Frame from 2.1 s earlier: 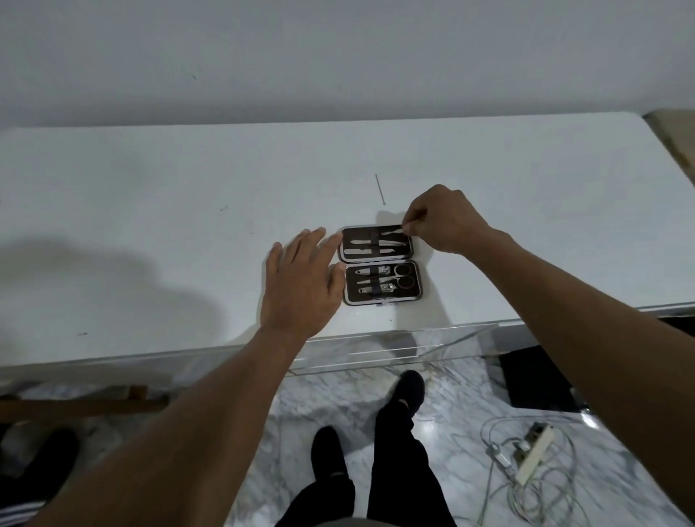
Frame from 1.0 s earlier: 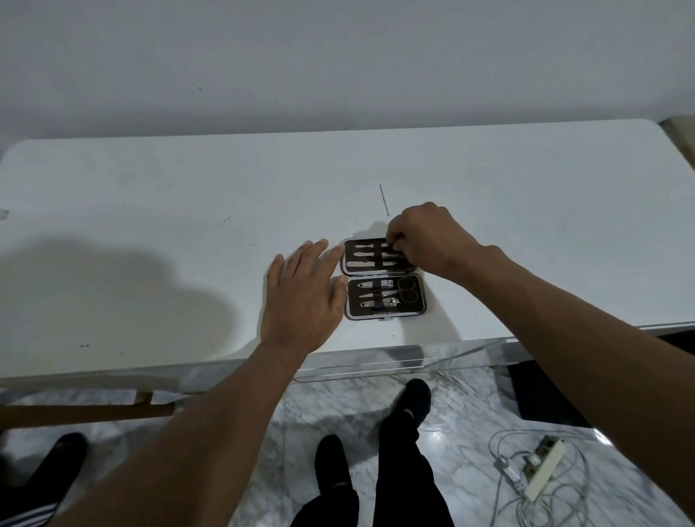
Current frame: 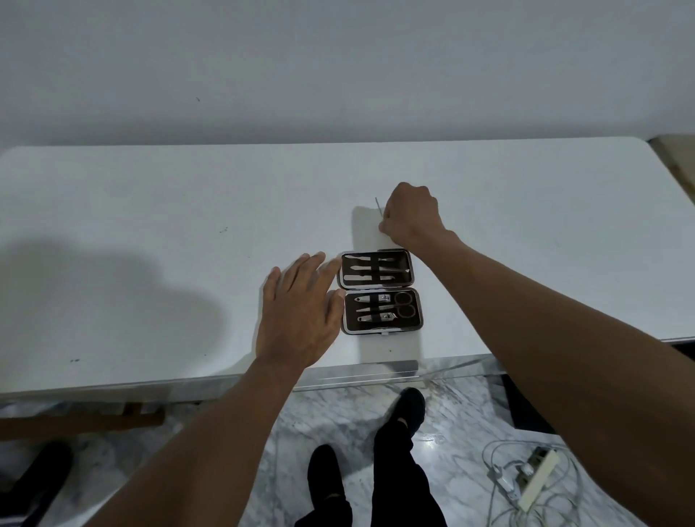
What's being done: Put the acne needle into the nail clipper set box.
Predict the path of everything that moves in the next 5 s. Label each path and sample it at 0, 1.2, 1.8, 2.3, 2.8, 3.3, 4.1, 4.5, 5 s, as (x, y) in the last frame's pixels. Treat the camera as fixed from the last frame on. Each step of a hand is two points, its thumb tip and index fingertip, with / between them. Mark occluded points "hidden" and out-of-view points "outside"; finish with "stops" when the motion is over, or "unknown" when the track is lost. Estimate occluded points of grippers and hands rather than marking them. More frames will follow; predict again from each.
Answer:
thin metal acne needle: (380, 210) hidden (404, 256) (398, 262) (386, 263) (378, 263) (372, 264) (374, 263) hidden
right hand: (391, 224)/(389, 219) (398, 233)/(403, 227) (429, 254)/(411, 252) (422, 260)/(407, 261) (410, 259)/(397, 261) (408, 255)/(393, 261) (400, 251)/(387, 258) (418, 274)/(416, 269) (423, 303)/(428, 298)

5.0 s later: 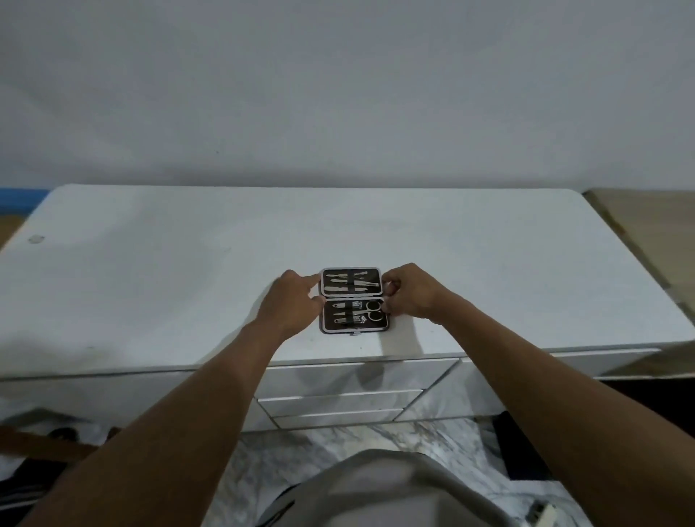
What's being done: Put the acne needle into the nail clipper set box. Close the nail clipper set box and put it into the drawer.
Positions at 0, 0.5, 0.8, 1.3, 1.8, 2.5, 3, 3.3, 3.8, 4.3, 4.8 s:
white drawer: (353, 379) (353, 379) (353, 379) (353, 379) (353, 379) (353, 379) (353, 379) (346, 380) (348, 385) (357, 476) (360, 510)
left hand: (322, 294)/(319, 270) (317, 304)/(318, 289) (321, 307)/(319, 286) (318, 307)/(328, 291) (330, 330)/(322, 300) (329, 320)/(326, 308) (322, 395)/(326, 374) (321, 410)/(306, 365) (319, 437)/(307, 386) outside/(305, 506) outside
right hand: (390, 309)/(393, 303) (395, 312)/(394, 307) (395, 308)/(374, 289) (390, 310)/(383, 277) (378, 322)/(379, 307) (376, 321)/(384, 326) (369, 399)/(373, 373) (358, 398)/(375, 353) (365, 411)/(378, 376) outside/(394, 490) outside

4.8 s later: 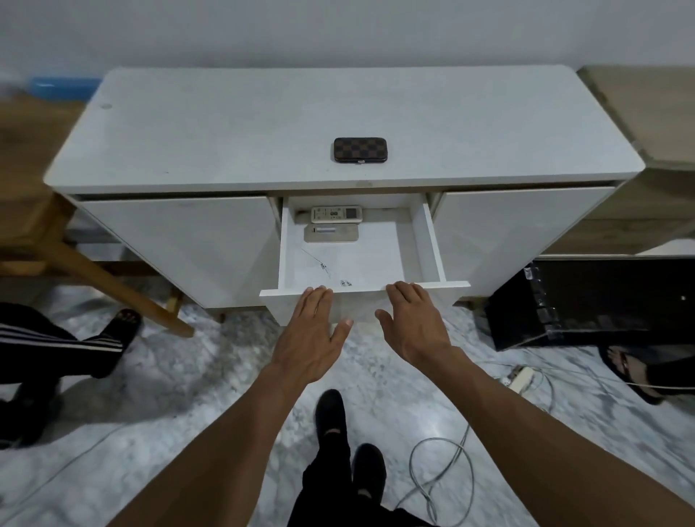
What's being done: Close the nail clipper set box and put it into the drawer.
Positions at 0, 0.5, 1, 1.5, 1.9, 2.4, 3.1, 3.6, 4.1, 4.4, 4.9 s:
checkered nail clipper set case: (361, 150) (361, 150) (353, 149) (355, 156) (350, 201) (352, 250) (356, 243) (357, 249) (357, 249) (357, 249) hidden
white drawer: (364, 277) (355, 276) (355, 276) (355, 276) (355, 276) (355, 276) (355, 276) (355, 276) (362, 271) (359, 241) (354, 212)
left hand: (346, 316)/(327, 287) (324, 232)/(312, 225) (317, 162)/(312, 146) (317, 163)/(310, 150) (321, 164)/(308, 145) (322, 167)/(308, 148) (323, 168)/(309, 149) (335, 291)/(325, 258) (334, 321)/(321, 279) (332, 277)/(321, 237) (334, 230)/(320, 193)
right hand: (380, 308)/(391, 283) (385, 237)/(391, 238) (359, 154)/(358, 137) (355, 168)/(360, 151) (352, 216)/(356, 194) (357, 265)/(357, 237) (365, 248)/(365, 232) (375, 283)/(379, 267) (390, 319)/(387, 272) (382, 280)/(381, 233) (375, 231)/(379, 188)

